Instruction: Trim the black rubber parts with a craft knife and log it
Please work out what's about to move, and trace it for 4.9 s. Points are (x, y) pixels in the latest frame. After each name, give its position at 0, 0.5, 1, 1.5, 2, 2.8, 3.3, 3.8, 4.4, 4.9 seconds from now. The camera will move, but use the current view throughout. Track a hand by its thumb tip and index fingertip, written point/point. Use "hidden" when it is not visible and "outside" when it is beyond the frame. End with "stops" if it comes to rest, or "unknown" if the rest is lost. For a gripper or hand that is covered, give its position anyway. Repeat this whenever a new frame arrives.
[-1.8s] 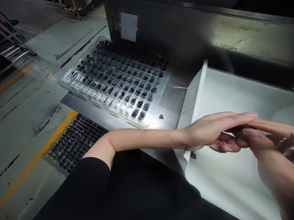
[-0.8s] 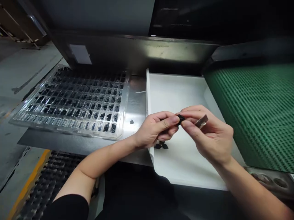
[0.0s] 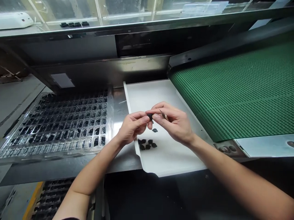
metal craft knife: (164, 115) (155, 113) (161, 115) (163, 114) (159, 113) (150, 119) (150, 118) (150, 119) (158, 115) (159, 119)
black rubber part: (150, 116) (144, 114) (148, 117) (150, 119) (145, 117) stops
left hand: (151, 114)/(150, 121) (142, 111)/(149, 117) (147, 115)/(148, 122) (150, 120)/(150, 110) (146, 118)/(144, 113) (145, 119)/(142, 113) (144, 119)/(142, 114) (144, 119)/(142, 114) (144, 119)/(142, 114) (147, 121)/(140, 114)
right hand: (153, 116)/(147, 113) (158, 114)/(147, 106) (153, 118)/(149, 108) (151, 117)/(151, 122) (158, 113)/(149, 108) (152, 120)/(144, 111) (152, 119)/(145, 111) (152, 120)/(144, 111) (155, 115)/(149, 109) (150, 121)/(149, 120)

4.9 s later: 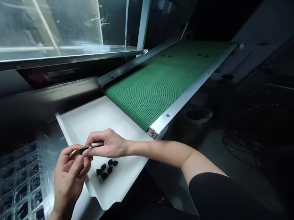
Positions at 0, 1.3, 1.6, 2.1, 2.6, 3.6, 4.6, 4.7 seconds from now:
metal craft knife: (93, 145) (95, 133) (95, 136) (99, 131) (93, 148) (96, 139) (88, 148) (87, 148)
black rubber part: (81, 151) (84, 141) (86, 141) (80, 147) (82, 152) (85, 149) (78, 151) (78, 152)
left hand: (84, 154)/(78, 148) (77, 144)/(77, 139) (88, 144)/(87, 135) (79, 148)/(81, 140) (80, 152)/(89, 148) (87, 152)/(85, 145) (73, 154)/(79, 146) (73, 154)/(79, 146)
right hand: (77, 159)/(87, 150) (84, 138)/(91, 144) (81, 141)/(91, 145) (89, 135)/(88, 140) (80, 154)/(75, 152) (79, 150)/(88, 146) (84, 151)/(77, 144) (85, 150)/(77, 144)

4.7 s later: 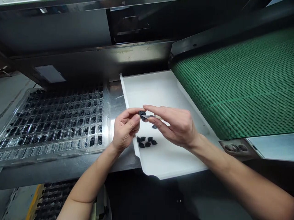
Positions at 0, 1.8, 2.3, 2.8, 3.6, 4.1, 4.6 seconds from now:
metal craft knife: (153, 117) hidden hidden hidden outside (245, 158) (251, 165)
left hand: (140, 115)/(144, 111) (151, 132)/(148, 121) (55, 120)/(59, 122) (25, 133)/(20, 133) (93, 108)/(94, 107) (153, 132)/(157, 121) (151, 124)/(152, 124)

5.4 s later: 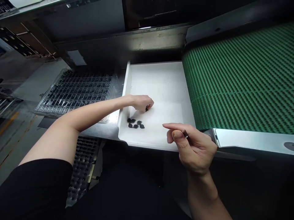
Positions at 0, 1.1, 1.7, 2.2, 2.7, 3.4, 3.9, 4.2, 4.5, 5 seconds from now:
metal craft knife: (186, 134) (141, 94) (139, 91) (145, 93) (144, 92) (142, 88) (143, 82) (142, 83) (143, 86) (142, 83)
black rubber part: (147, 108) (131, 91) (131, 85) (135, 86) (134, 85) (134, 85) (133, 84) (132, 84) stops
left hand: (142, 111)/(147, 110) (132, 89)/(140, 89) (130, 85)/(142, 84) (135, 87)/(141, 87) (135, 87)/(141, 88) (135, 90)/(141, 85) (133, 87)/(140, 88) (131, 86)/(139, 92) (132, 89)/(140, 93) (130, 85)/(137, 92)
right hand: (171, 129)/(165, 125) (133, 94)/(133, 90) (129, 83)/(139, 88) (134, 81)/(142, 92) (132, 80)/(142, 91) (131, 79)/(141, 94) (130, 80)/(140, 88) (129, 81)/(134, 85) stops

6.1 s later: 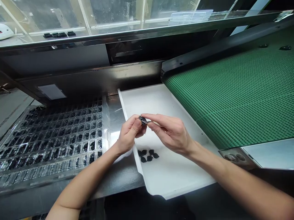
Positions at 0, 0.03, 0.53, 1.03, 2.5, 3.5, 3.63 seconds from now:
metal craft knife: (149, 123) (149, 123) (149, 123) (148, 120) hidden (158, 125) (158, 124)
left hand: (140, 119)/(145, 125) (140, 119)/(145, 125) (140, 119)/(144, 126) (141, 119)/(143, 126) (145, 122)/(151, 127) (147, 122)/(147, 129) (149, 123)/(148, 129)

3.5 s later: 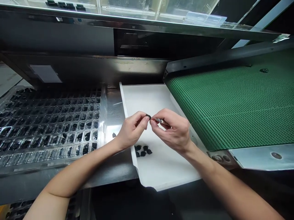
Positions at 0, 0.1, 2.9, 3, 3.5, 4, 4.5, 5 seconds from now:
metal craft knife: (159, 121) (160, 121) hidden (167, 126) (151, 126) (152, 125) (165, 118) (167, 119)
left hand: (149, 117)/(147, 125) (150, 119)/(148, 125) (141, 82)/(161, 96) (145, 85)/(164, 97) (138, 95)/(154, 101) (136, 95)/(152, 100) (146, 103)/(149, 105) (154, 112)/(152, 105)

